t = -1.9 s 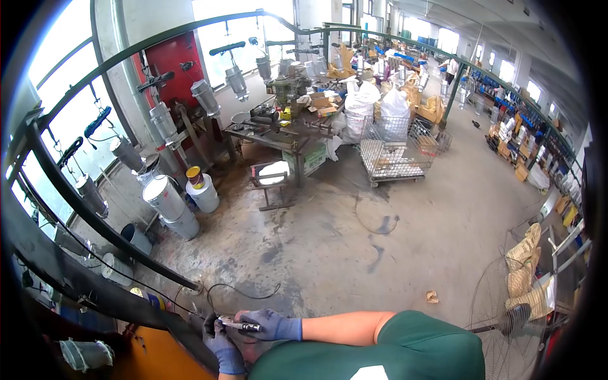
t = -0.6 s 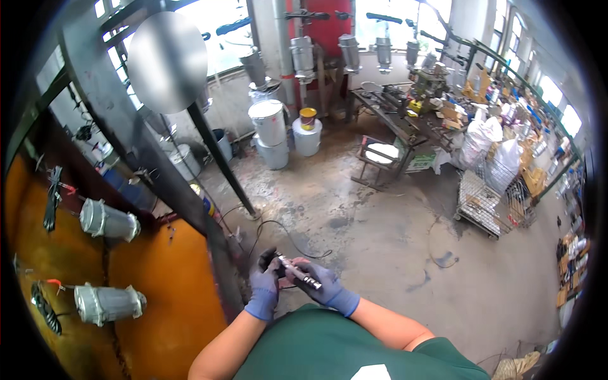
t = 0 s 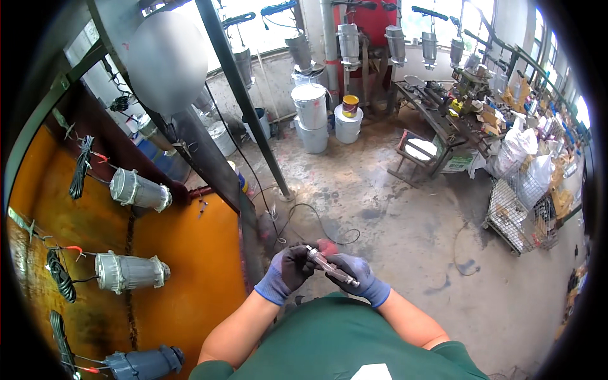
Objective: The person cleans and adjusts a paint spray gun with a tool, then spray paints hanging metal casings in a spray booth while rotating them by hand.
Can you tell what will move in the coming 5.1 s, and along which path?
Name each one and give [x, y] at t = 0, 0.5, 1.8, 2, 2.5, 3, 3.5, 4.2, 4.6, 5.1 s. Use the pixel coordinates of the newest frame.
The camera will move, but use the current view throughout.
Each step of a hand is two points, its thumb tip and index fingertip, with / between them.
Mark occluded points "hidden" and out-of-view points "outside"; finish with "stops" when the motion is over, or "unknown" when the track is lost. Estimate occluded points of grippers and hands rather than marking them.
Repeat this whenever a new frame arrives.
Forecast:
metal paint spray gun with round disc and hose: [329, 266] [341, 269] [322, 249] [281, 255] [213, 286] [215, 286] [253, 267] [300, 219] [302, 207] [303, 213]
scissors with dark loop handles: [183, 148] [183, 148] [183, 148] [183, 148] [183, 148] [183, 148] [183, 120] [316, 196] [318, 202] [307, 202]
left hand: [301, 246]/[312, 245] [318, 254]/[333, 246] [317, 250]/[320, 238] [276, 251]/[288, 244] [216, 282]/[217, 280] [224, 284]/[212, 281] [266, 263]/[250, 270] [311, 223]/[295, 220] [313, 215]/[297, 207] [311, 219]/[295, 212]
right hand: [327, 274]/[327, 258] [335, 281]/[334, 264] [324, 256]/[326, 242] [293, 270]/[283, 249] [250, 211]/[244, 211] [186, 150]/[187, 139] [181, 123]/[177, 126] [311, 190]/[297, 187] [314, 193]/[302, 187] [315, 191]/[296, 190]

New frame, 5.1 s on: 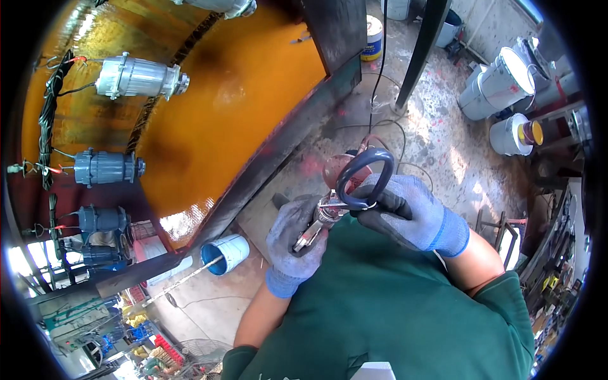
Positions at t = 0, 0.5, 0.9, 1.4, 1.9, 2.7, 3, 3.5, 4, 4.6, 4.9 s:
metal paint spray gun with round disc and hose: [327, 213] [332, 226] [332, 228] [325, 220] [337, 217] [339, 224] [339, 223] [333, 224] [333, 230] stops
scissors with dark loop handles: [362, 193] [362, 196] [350, 200] [341, 205] [357, 252] [363, 260] [355, 259] [373, 254] [367, 262] [371, 263] [367, 267]
left hand: [324, 230]/[318, 201] [331, 240]/[322, 216] [328, 240]/[323, 217] [341, 238]/[324, 199] [341, 235]/[334, 204] [337, 242]/[336, 207] [338, 241]/[337, 208] [336, 241]/[330, 209] [335, 246]/[333, 215] stops
right hand: [367, 221]/[350, 189] [365, 231]/[344, 197] [362, 235]/[343, 207] [356, 217]/[342, 190] [369, 234]/[351, 210] [369, 239]/[352, 220] [367, 239]/[351, 218] [380, 242]/[366, 220] [378, 247]/[365, 227] [377, 248]/[364, 230] [374, 251]/[361, 233]

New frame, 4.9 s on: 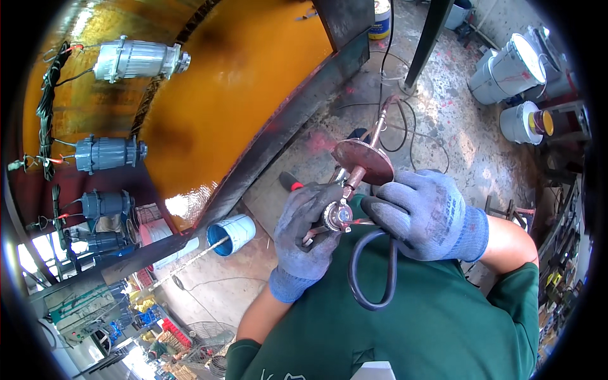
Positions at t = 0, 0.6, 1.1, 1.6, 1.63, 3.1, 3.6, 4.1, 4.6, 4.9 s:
metal paint spray gun with round disc and hose: [340, 209] [339, 210] [337, 201] [333, 191] [333, 192] [313, 199] [323, 193] [324, 190] [339, 194] [340, 195]
scissors with dark loop handles: [377, 247] [378, 245] [371, 220] [393, 188] [392, 186] [416, 137] [389, 182] [412, 176] [387, 210] [384, 188]
left hand: [340, 226]/[339, 191] [340, 229]/[336, 194] [340, 217]/[334, 185] [341, 210]/[329, 183] [340, 210]/[328, 183] [321, 222]/[308, 192] [327, 212]/[314, 184] [331, 209]/[316, 181] [338, 210]/[330, 179] [337, 214]/[331, 180]
right hand: [386, 230]/[371, 209] [386, 231]/[369, 209] [391, 212]/[379, 191] [412, 183]/[406, 155] [413, 180]/[406, 153] [404, 164]/[395, 143] [405, 187]/[393, 157] [407, 201]/[395, 173] [397, 220]/[380, 197] [391, 202]/[378, 180]

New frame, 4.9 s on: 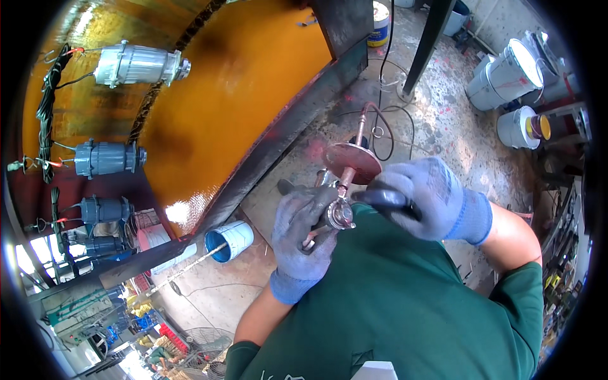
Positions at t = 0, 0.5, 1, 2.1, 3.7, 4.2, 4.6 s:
scissors with dark loop handles: [383, 199] [389, 217] [389, 222] [401, 244] [389, 228] [393, 247] [390, 248]
left hand: [336, 224]/[331, 191] [334, 227]/[333, 191] [338, 229]/[338, 195] [346, 228]/[344, 194] [343, 229]/[341, 196] stops
right hand: [390, 213]/[377, 191] [394, 225]/[379, 205] [396, 229]/[378, 206] [390, 245]/[365, 214] [387, 227]/[367, 197] [388, 245]/[361, 212] [388, 240]/[361, 212]

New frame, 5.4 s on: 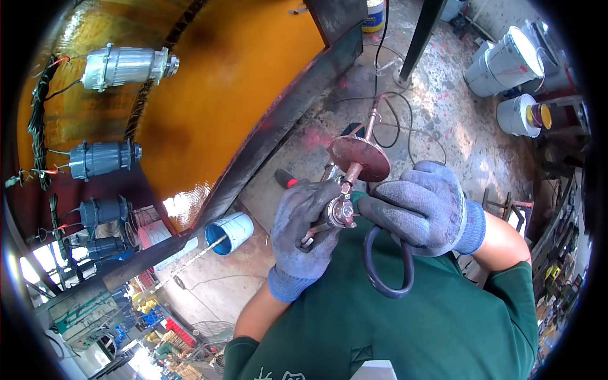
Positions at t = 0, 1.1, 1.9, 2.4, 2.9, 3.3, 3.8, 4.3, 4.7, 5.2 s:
scissors with dark loop handles: [389, 247] [390, 239] [391, 242] [380, 242] [389, 244] [386, 243] [392, 239] [390, 234] [393, 236] [397, 235]
right hand: [391, 228]/[365, 206] [389, 227]/[366, 197] [388, 230]/[363, 200] [384, 229]/[362, 198] [384, 234]/[365, 203] [382, 231]/[361, 201] [384, 231]/[367, 198] stops

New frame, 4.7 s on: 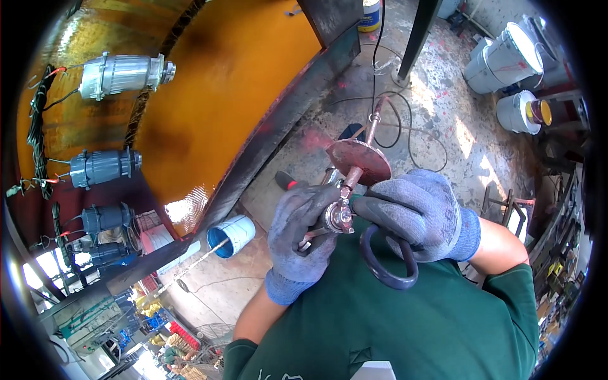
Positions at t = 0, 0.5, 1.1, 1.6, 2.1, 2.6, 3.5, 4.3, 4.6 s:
scissors with dark loop handles: [388, 244] [392, 242] [392, 245] [391, 249] [387, 252] [381, 212] [400, 237] [406, 236] [400, 230]
left hand: [337, 229]/[335, 193] [338, 228]/[340, 190] [338, 232]/[341, 194] [336, 232]/[338, 196] [334, 233]/[338, 197] [337, 230]/[327, 195] [337, 227]/[337, 191] [343, 232]/[348, 199] [341, 230]/[345, 198]
right hand: [378, 238]/[360, 205] [385, 234]/[363, 203] [385, 237]/[364, 210] [383, 240]/[366, 211] [386, 245]/[360, 219] [379, 222]/[359, 185] [380, 232]/[354, 205] [397, 228]/[365, 210] [389, 232]/[359, 203]

